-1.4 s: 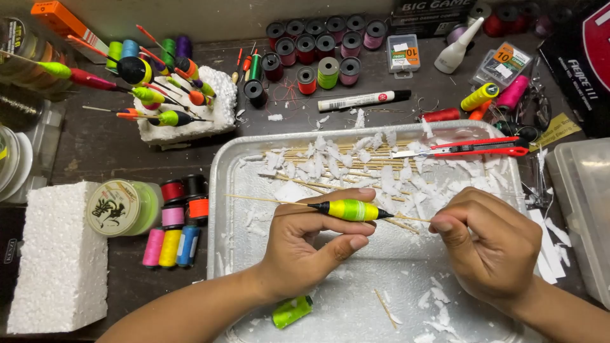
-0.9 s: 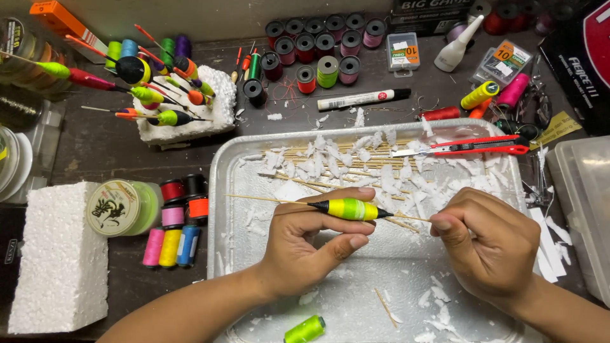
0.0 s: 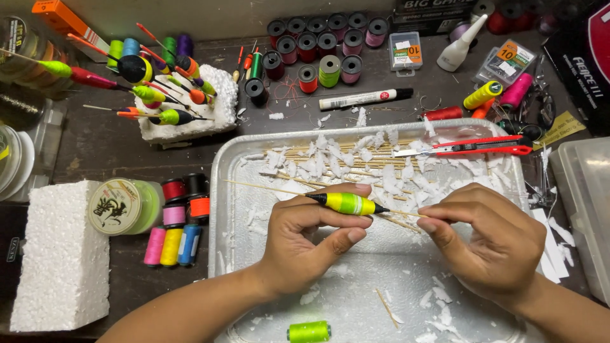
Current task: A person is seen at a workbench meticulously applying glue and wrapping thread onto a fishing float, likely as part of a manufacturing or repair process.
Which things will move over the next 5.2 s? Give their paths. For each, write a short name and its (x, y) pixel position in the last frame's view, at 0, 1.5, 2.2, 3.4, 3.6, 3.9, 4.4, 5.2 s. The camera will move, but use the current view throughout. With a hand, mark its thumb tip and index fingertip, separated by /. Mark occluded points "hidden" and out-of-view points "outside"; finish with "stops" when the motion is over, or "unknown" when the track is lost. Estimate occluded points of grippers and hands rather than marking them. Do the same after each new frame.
lime green thread spool: (309, 332) (319, 316) (294, 312) stops
left hand: (363, 230)/(367, 222) (370, 240)/(373, 232) (367, 236)/(372, 228) (371, 239)/(374, 231) (370, 239)/(373, 231) (369, 239)/(374, 233) (368, 237)/(374, 231) (366, 233)/(371, 225)
right hand: (424, 219)/(427, 214) (448, 220)/(439, 233) (439, 211)/(444, 207) (451, 217)/(444, 226) (450, 218)/(443, 227) (451, 217)/(442, 235) (452, 217)/(443, 236) (428, 217)/(432, 214)

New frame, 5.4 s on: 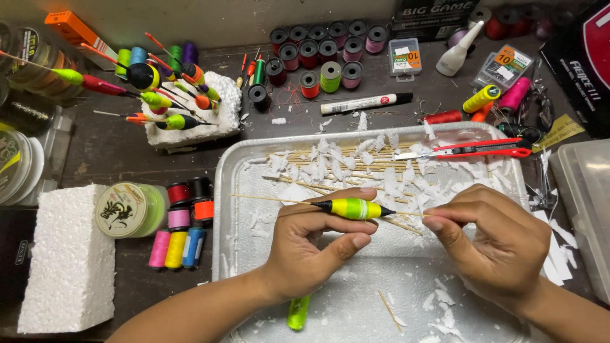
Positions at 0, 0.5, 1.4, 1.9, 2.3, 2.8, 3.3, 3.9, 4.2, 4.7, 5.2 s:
lime green thread spool: (298, 313) (289, 313) (281, 312) (281, 310) (287, 308) (289, 308) (291, 308) (295, 305) (292, 305) (291, 304) (297, 312)
right hand: (428, 216)/(432, 215) (429, 214)/(433, 215) (433, 209)/(433, 215) (433, 211)/(432, 219) (433, 211)/(434, 222) (434, 214)/(435, 225) (435, 212)/(435, 228) (438, 212)/(437, 238) (437, 213)/(426, 234) (431, 205)/(438, 206) (437, 204)/(439, 212)

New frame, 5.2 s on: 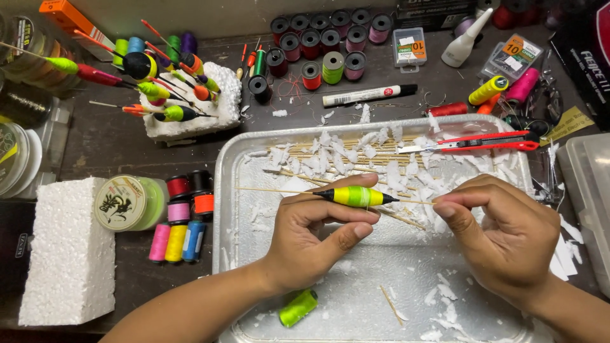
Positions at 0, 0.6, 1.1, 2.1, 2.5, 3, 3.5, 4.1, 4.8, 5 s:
lime green thread spool: (298, 308) (311, 323) stops
right hand: (442, 199)/(444, 206) (437, 203)/(441, 204) (442, 202)/(444, 205) (446, 202)/(444, 217) (445, 205)/(443, 224) (450, 206)/(447, 237) (431, 210)/(438, 204) (424, 209)/(438, 209) (436, 209)/(438, 204) (438, 209)/(440, 210)

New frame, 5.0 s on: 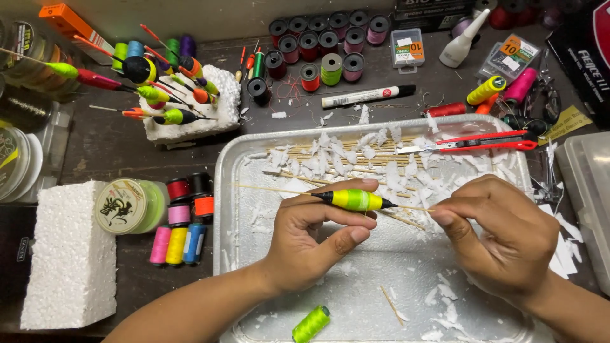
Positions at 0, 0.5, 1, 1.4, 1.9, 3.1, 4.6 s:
lime green thread spool: (311, 324) (311, 324) (315, 313) (317, 308) (318, 303) (325, 299) (285, 313)
right hand: (437, 209)/(438, 210) (441, 212)/(440, 217) (448, 211)/(447, 235) (449, 209)/(449, 242) (426, 216)/(433, 198) (436, 213)/(438, 215) (433, 219)/(437, 227)

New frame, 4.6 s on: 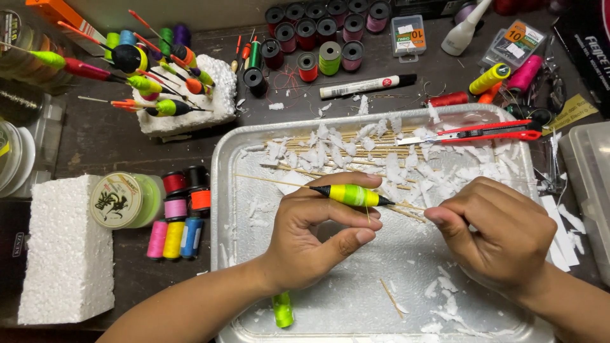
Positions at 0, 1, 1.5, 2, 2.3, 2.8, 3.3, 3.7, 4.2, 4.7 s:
lime green thread spool: (282, 309) (284, 306) (288, 309) (288, 308) (288, 308) (279, 307) (258, 308) (254, 307) (262, 301) (266, 300)
left hand: (373, 230)/(376, 224) (371, 225)/(374, 220) (372, 230)/(376, 225) (373, 231)/(376, 223) (374, 232)/(376, 224) (373, 233)/(376, 227) (367, 222)/(371, 217) (366, 220)/(372, 212) (367, 223)/(373, 215) (368, 226)/(373, 220)
right hand: (433, 212)/(438, 220) (425, 213)/(431, 203) (431, 205)/(435, 205) (438, 207)/(439, 214) (443, 209)/(439, 216) (450, 210)/(444, 227) (440, 206)/(431, 200) (429, 205)/(437, 201) (437, 207)/(438, 210) (440, 208)/(439, 217)

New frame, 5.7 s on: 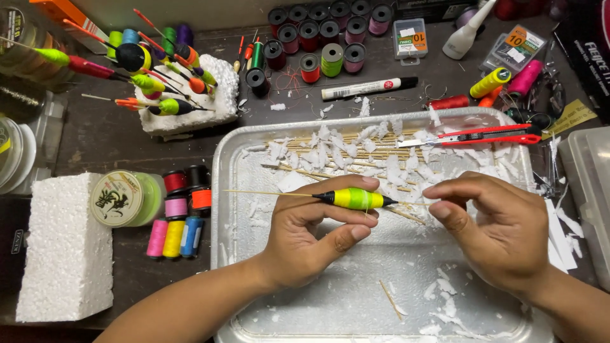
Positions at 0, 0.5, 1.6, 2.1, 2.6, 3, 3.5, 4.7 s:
lime green thread spool: hidden hidden (268, 307) (268, 305) (268, 305) (268, 305) (268, 305) (286, 302)
right hand: (434, 204)/(432, 195) (444, 198)/(451, 194) (446, 201)/(447, 202) (448, 202)/(448, 210) (456, 202)/(453, 222) (459, 203)/(455, 229) (441, 214)/(437, 195) (452, 210)/(449, 220)

